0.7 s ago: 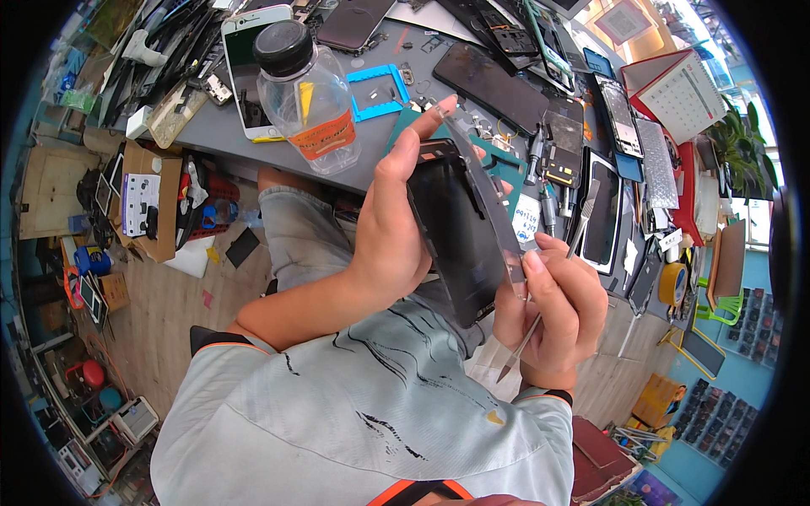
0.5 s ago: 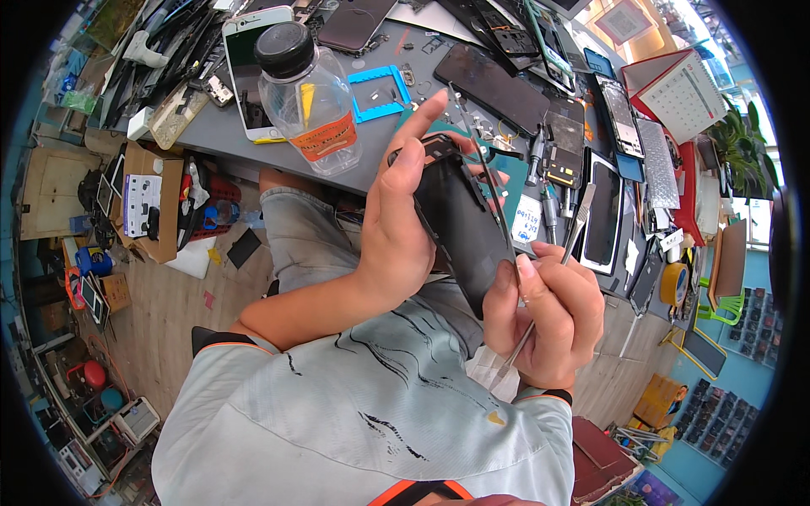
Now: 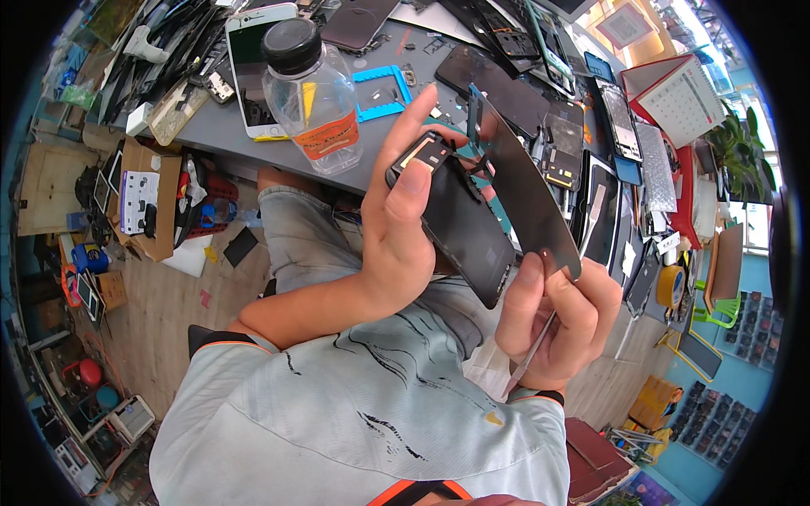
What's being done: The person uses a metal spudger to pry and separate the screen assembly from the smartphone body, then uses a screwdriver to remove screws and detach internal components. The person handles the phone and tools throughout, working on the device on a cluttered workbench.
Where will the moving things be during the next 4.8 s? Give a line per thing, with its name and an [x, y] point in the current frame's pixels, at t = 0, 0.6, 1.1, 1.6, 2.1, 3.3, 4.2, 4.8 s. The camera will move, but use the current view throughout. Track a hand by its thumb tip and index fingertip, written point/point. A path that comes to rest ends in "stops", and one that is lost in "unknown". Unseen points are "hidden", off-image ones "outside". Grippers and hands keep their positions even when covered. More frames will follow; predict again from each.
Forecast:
black phone screen assembly with flex cables: [458, 221] [433, 225] [446, 232] [432, 239] [423, 244] [432, 231] [404, 289] [412, 294]
thin metal screen backplate: [525, 187] [476, 201] [488, 193] [478, 206] [496, 215] [660, 160] [597, 84] [597, 84]
metal spudger: [561, 291] [565, 271] [568, 262] [573, 272] [584, 287] [649, 268] [625, 154] hidden
left hand: [408, 152]/[428, 93] [391, 143]/[413, 91] [393, 129]/[430, 95] [388, 109]/[453, 100] [398, 117]/[467, 133] [371, 120]/[449, 112] [365, 188]/[456, 209] [384, 202]/[464, 213]
right hand: [520, 258]/[543, 252] [512, 263]/[518, 255] [510, 261]/[523, 249] [523, 256]/[531, 259] [538, 270]/[544, 262] [654, 208]/[670, 206] [640, 140]/[630, 122] [571, 121]/[582, 116]

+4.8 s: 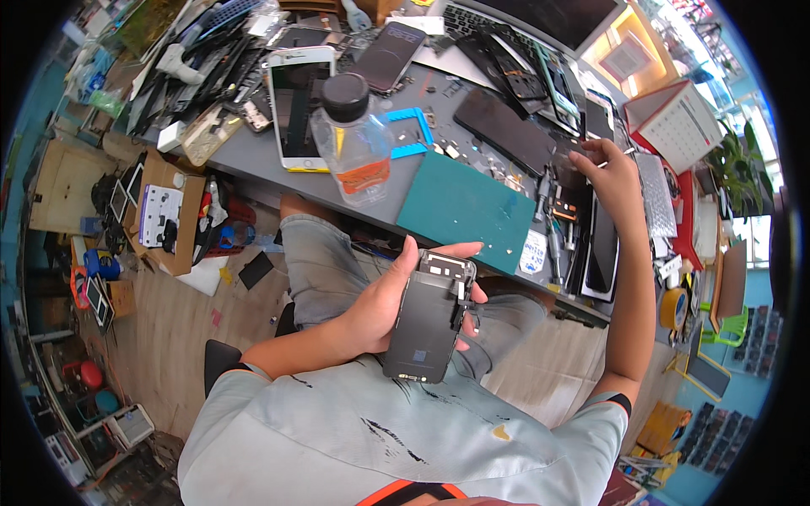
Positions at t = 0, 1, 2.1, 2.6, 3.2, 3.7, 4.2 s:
black phone screen assembly with flex cables: [429, 318] [421, 313] [428, 317] [409, 323] [372, 348] [390, 407] [408, 427]
spare black phone screen with worn backing: [568, 187] [571, 177] [633, 312] [525, 402] [433, 432] [440, 446] [457, 445]
left hand: [406, 234]/[477, 244] [392, 232]/[461, 241] [409, 236]/[481, 253] [366, 246]/[456, 258] [323, 290]/[414, 286] [410, 392]/[445, 388] [427, 430]/[461, 419]
right hand: [574, 155]/[585, 150] [571, 146]/[588, 135] [669, 353]/[683, 345] [591, 365]/[577, 347] [472, 409]/[470, 392] [485, 433]/[487, 417] [492, 434]/[497, 420]

